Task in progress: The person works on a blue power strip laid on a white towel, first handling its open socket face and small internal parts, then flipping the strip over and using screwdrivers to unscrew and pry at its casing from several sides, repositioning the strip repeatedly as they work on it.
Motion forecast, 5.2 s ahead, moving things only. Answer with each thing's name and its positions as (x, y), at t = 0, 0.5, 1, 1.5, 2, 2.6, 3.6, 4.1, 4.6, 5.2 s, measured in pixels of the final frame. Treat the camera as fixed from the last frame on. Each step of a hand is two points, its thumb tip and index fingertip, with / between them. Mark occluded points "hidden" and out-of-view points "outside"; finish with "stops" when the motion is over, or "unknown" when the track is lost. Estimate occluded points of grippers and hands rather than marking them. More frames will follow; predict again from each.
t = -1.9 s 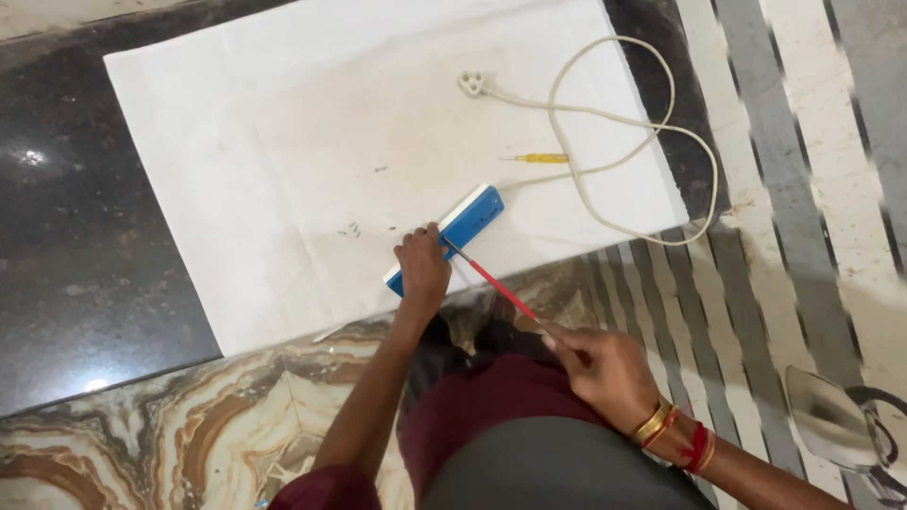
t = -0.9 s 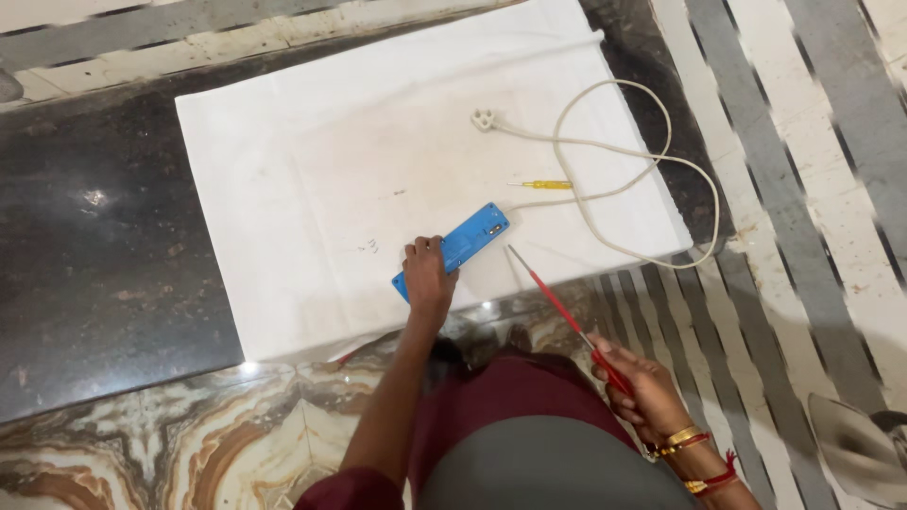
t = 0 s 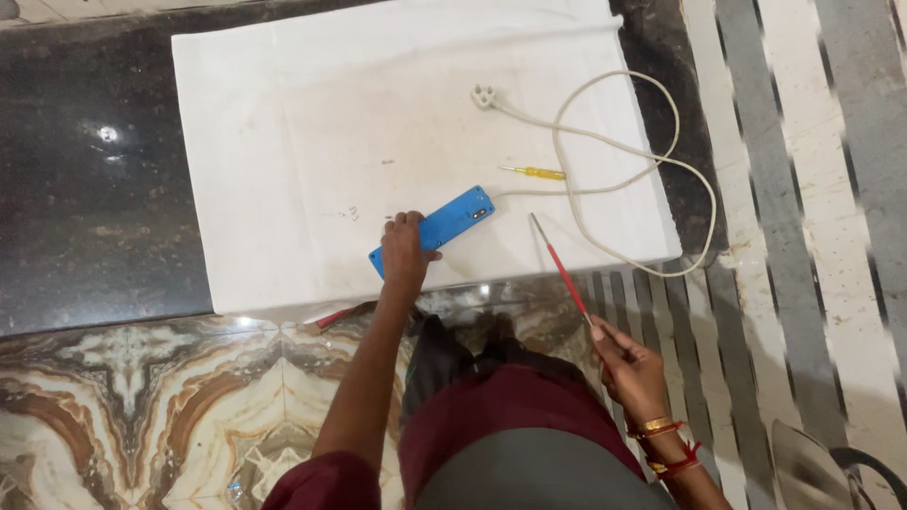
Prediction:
blue power strip: (432, 232) (441, 237) (444, 252) (441, 254) (450, 249) (457, 246) (428, 241) stops
long red screwdriver: (577, 297) (543, 256) (493, 174) (486, 168) stops
left hand: (437, 256)/(421, 220) (450, 253)/(433, 228) (452, 273)/(435, 247) (446, 276)/(419, 239) (425, 288)/(424, 254) (435, 282)/(432, 252) (473, 246)/(453, 209) (495, 239)/(496, 234) (492, 243)/(497, 236) (487, 253)/(490, 241)
right hand: (596, 333)/(593, 322) (561, 301)/(569, 283) (537, 217)/(536, 200) (510, 196)/(498, 185) (378, 213)/(376, 212) (375, 212)/(367, 219) (505, 231)/(492, 224) (513, 246)/(510, 236) (512, 253)/(512, 227) (506, 257)/(508, 235)

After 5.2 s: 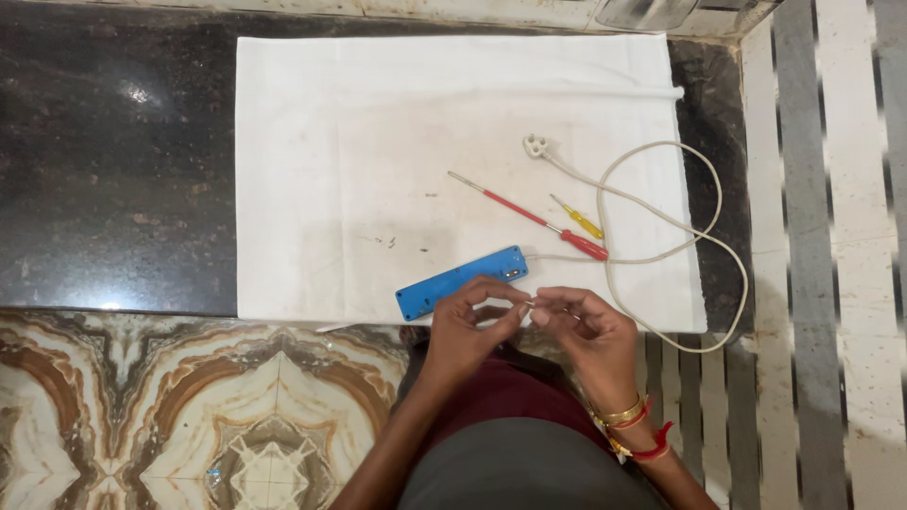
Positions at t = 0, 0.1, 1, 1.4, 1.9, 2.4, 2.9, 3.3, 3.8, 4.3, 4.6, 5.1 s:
long red screwdriver: (527, 215) (527, 215) (527, 215) (527, 215) (527, 215) (527, 215) (527, 215) (527, 214) (527, 216) (562, 241) (597, 320) (572, 353)
small metal screw: (530, 302) (527, 303) (532, 258) (522, 261) (517, 261) (511, 258) (515, 260) hidden hidden hidden hidden hidden
left hand: (521, 310)/(525, 297) (517, 311)/(520, 297) (512, 288)/(509, 253) (509, 293)/(505, 257) (508, 296)/(502, 258) (505, 296)/(501, 258) (506, 295)/(501, 257) (507, 295)/(501, 257) (505, 296)/(499, 261) (505, 297)/(500, 253) (503, 284)/(500, 252) (502, 276)/(499, 254)
right hand: (538, 315)/(542, 292) (537, 313)/(538, 294) (535, 256)/(537, 246) (524, 261)/(526, 251) (520, 260)/(520, 250) (511, 259)/(513, 248) (516, 258)/(516, 248) (543, 246)/(543, 239) (568, 251)/(568, 241) (592, 274)/(588, 269) (615, 376)/(613, 358) (582, 409)/(587, 389)

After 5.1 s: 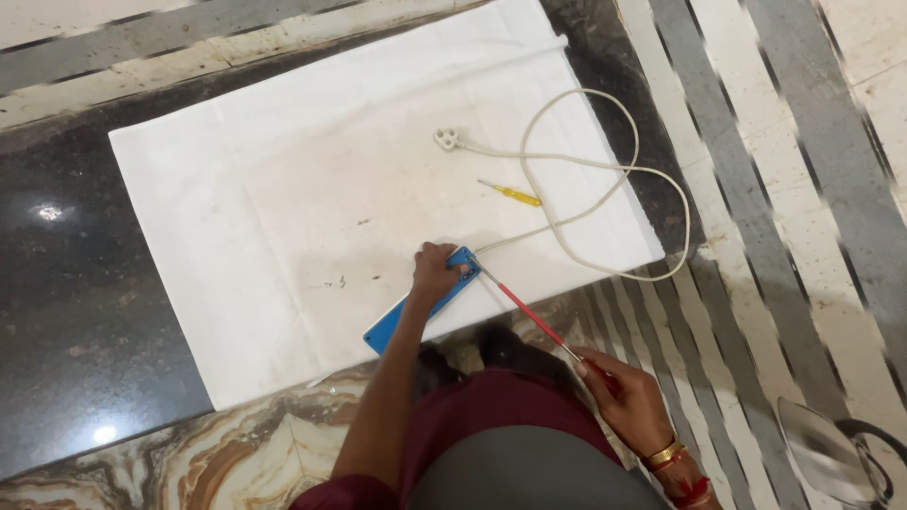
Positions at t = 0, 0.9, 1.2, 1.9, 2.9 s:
long red screwdriver: (546, 329) (550, 321) (546, 313) (541, 301) (552, 303)
right hand: (579, 369)/(577, 348) (573, 348)/(571, 333) (570, 339)/(566, 324) (561, 333)/(562, 316) (590, 332)/(600, 309)

